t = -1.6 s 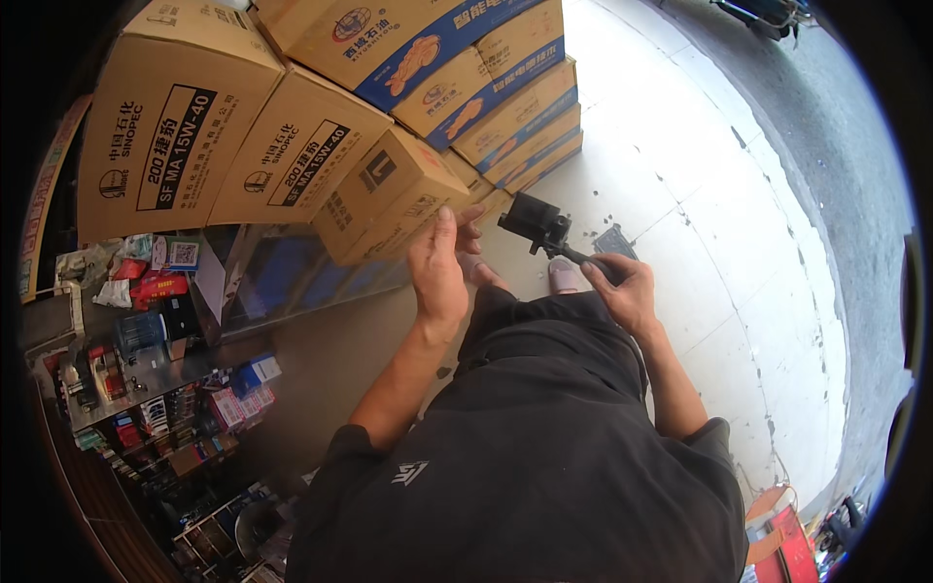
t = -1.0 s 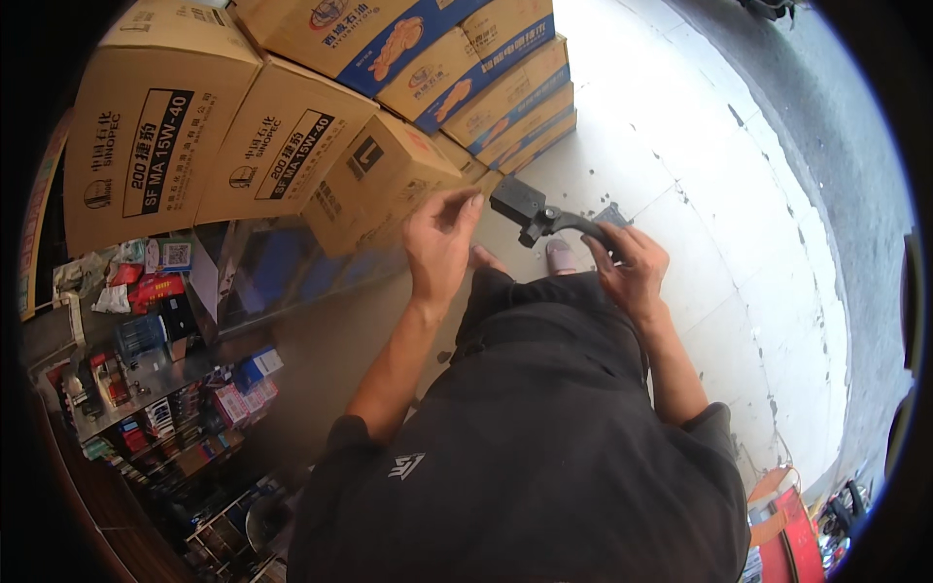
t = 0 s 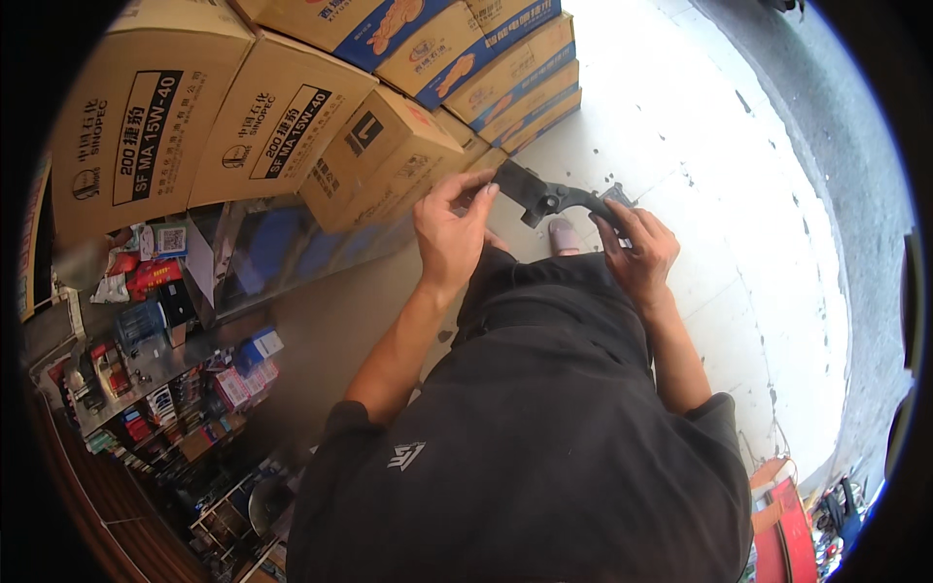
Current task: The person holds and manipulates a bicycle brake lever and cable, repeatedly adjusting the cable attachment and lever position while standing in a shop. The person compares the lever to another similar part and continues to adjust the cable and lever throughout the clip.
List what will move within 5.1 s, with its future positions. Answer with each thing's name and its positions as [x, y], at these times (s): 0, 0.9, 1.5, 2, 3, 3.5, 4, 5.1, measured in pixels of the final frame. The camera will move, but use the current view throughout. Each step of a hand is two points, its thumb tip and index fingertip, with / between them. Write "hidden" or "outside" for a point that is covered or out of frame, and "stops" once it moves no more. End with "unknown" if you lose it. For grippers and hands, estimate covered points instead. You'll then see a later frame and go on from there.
worn black brake lever with master cylinder: [551, 200] [520, 204] [495, 216] [522, 200] [441, 195] [358, 209] [341, 199] [342, 156]
left hand: [493, 185]/[492, 172] [484, 206]/[475, 201] [468, 228]/[463, 227] [489, 214]/[481, 209] [389, 245]/[389, 244] [361, 297]/[366, 300] [364, 309]/[368, 313] [349, 345]/[345, 348]
right hand: [603, 218]/[610, 201] [593, 206]/[594, 190] [572, 199]/[570, 184] [591, 197]/[589, 178] [513, 184]/[505, 171] [431, 199]/[428, 188] [412, 193]/[423, 180] [396, 131]/[397, 120]

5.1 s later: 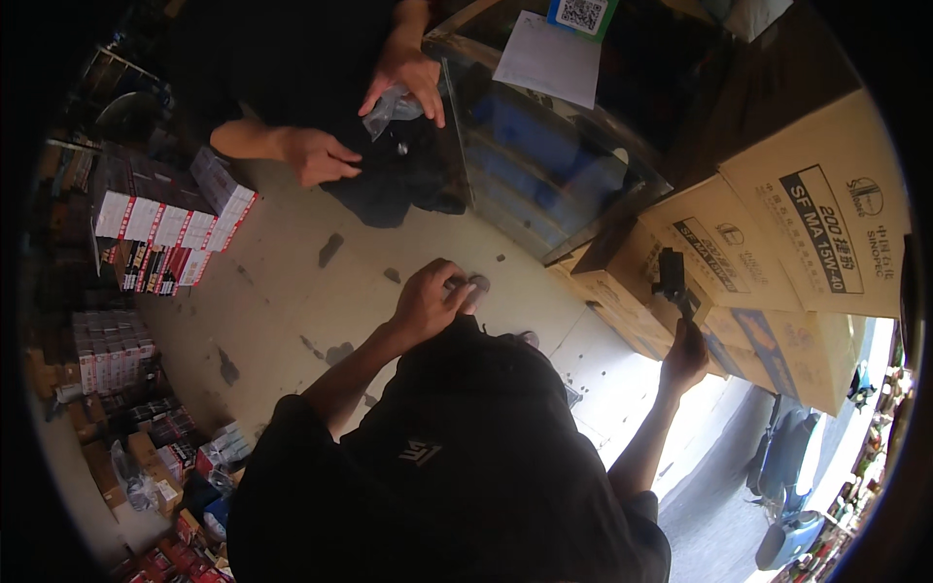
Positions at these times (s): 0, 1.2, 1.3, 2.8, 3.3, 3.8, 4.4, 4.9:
glossy black brake lever with cable: [398, 152] [620, 333] [632, 345] [631, 385] [644, 347] [651, 343] [641, 328] [633, 301]
left hand: [466, 286]/[460, 280] [600, 351]/[606, 338] [612, 362]/[619, 351] [620, 386]/[620, 386] [627, 357]/[631, 357] [645, 347]/[651, 354] [627, 328]/[634, 335] [628, 303]/[634, 309]
right hand: [682, 322]/[688, 318] [619, 381]/[619, 371] [628, 380]/[625, 367] [636, 411]/[647, 394] [663, 386]/[672, 385] [672, 378]/[678, 377] [666, 364]/[671, 363] [669, 343]/[671, 342]

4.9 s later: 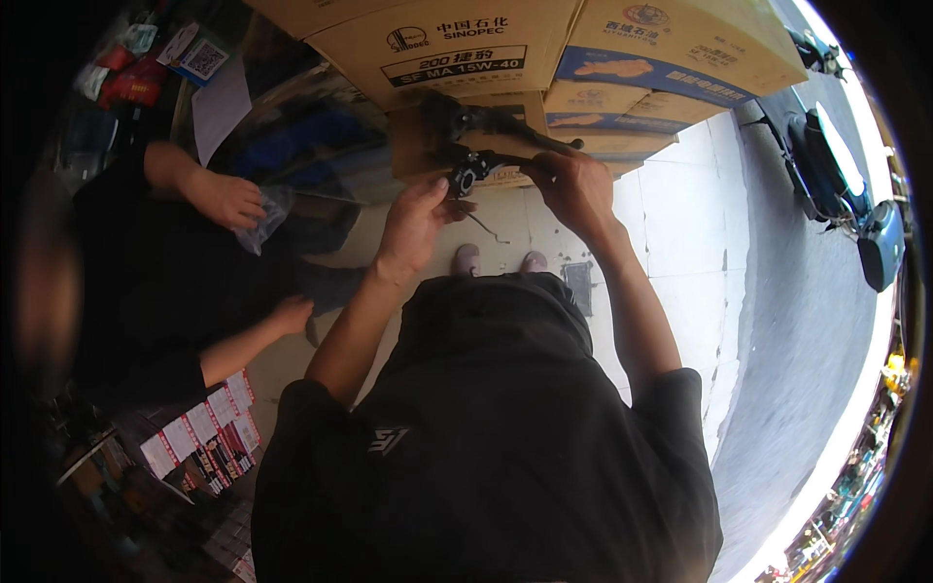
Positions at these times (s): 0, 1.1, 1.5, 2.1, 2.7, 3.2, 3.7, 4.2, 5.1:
glossy black brake lever with cable: [474, 166] [462, 159] [464, 159] [465, 161] [468, 168] [460, 174] [459, 180] stops
left hand: [440, 180]/[459, 177] [426, 174]/[434, 178] [428, 172]/[444, 174] [435, 178]/[447, 177] [463, 190]/[449, 177] [459, 198]/[437, 184] [454, 211]/[451, 180] [464, 215]/[452, 188] [460, 225]/[445, 195]
right hand: [529, 169]/[534, 166] [515, 161]/[523, 160] [516, 164]/[525, 161] [521, 165]/[526, 163] [518, 177]/[525, 171] [511, 188]/[517, 183] [511, 181]/[518, 177] [512, 187]/[519, 178] [511, 191]/[520, 179]

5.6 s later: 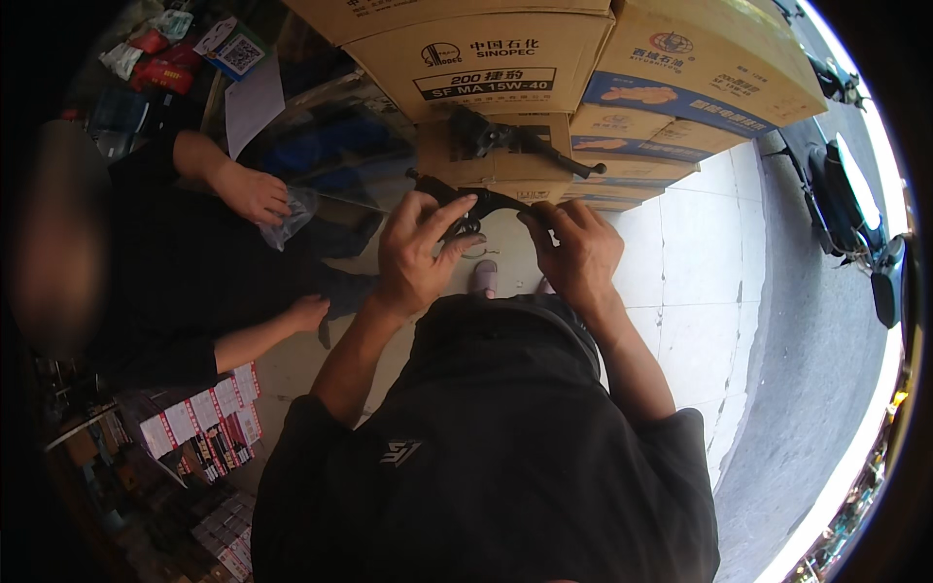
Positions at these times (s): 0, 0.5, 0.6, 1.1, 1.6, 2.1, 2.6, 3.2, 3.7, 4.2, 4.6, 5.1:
glossy black brake lever with cable: [475, 204] [463, 207] [462, 208] [458, 202] [449, 196] [444, 198] [438, 202] [459, 200] [469, 195] [468, 195] [471, 196] [461, 202]
left hand: [475, 240]/[469, 202] [470, 231]/[457, 203] [469, 226]/[454, 202] [466, 215]/[446, 184] [443, 220]/[419, 191] [437, 212]/[422, 204] [416, 199]/[413, 200] [446, 208]/[438, 206] [459, 217]/[449, 207] [457, 215]/[446, 208] [458, 218]/[446, 211] [440, 219]/[434, 207]
right hand: [525, 218]/[537, 209] [516, 225]/[527, 218] [514, 226]/[525, 219] [514, 225]/[525, 220] [511, 217]/[522, 212] [506, 220]/[517, 216] [523, 216]/[532, 193] [524, 205]/[527, 181] [495, 193]/[491, 182] [494, 192]/[490, 180] [498, 201]/[499, 183] [516, 253]/[521, 244]

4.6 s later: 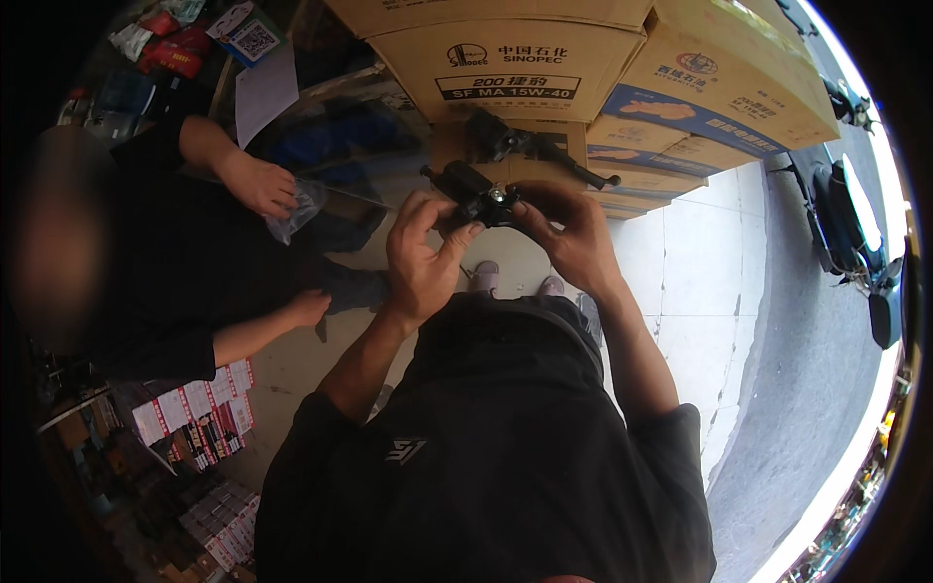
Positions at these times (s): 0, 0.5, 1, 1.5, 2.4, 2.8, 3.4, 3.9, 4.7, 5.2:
glossy black brake lever with cable: [488, 201] [477, 206] [484, 205] [480, 211] [466, 234] [451, 229] [461, 228] [462, 217] [460, 208] [460, 209]
left hand: [474, 223]/[463, 215] [454, 223]/[449, 210] [461, 231]/[457, 212] [458, 237]/[453, 219] [451, 259]/[437, 246] [429, 235]/[427, 237] [421, 216]/[435, 223] [416, 213]/[435, 218] [416, 218]/[435, 222] [402, 219]/[425, 210]
right hand: [516, 209]/[517, 190] [529, 261]/[532, 252] [538, 250]/[538, 237] [532, 255]/[533, 242] [507, 258]/[509, 240] [532, 254]/[539, 235] [561, 228]/[560, 218] [558, 232]/[559, 229] [546, 244]/[550, 241] [542, 254]/[546, 246]

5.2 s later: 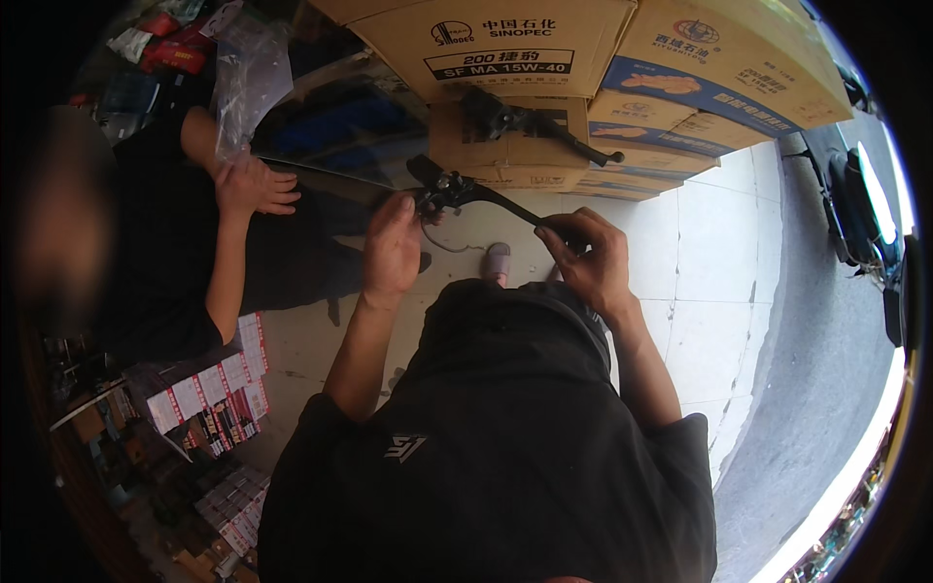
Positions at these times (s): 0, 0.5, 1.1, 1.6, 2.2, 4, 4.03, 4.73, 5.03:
glossy black brake lever with cable: [456, 189] [456, 190] [472, 201] [483, 206] [485, 206] [489, 190] [489, 190] [483, 191] [477, 193]
left hand: [398, 201]/[422, 191] [401, 203]/[424, 193] [436, 222]/[447, 211] [450, 235]/[455, 221] [453, 232]/[461, 221] [453, 214]/[456, 183] [451, 213]/[455, 182] [439, 202]/[449, 188] [437, 200]/[448, 184]
right hand: [542, 233]/[545, 225] [543, 234]/[547, 226] [535, 246]/[540, 241] [540, 247]/[544, 244] [545, 247]/[545, 240] [534, 242]/[539, 242] stops

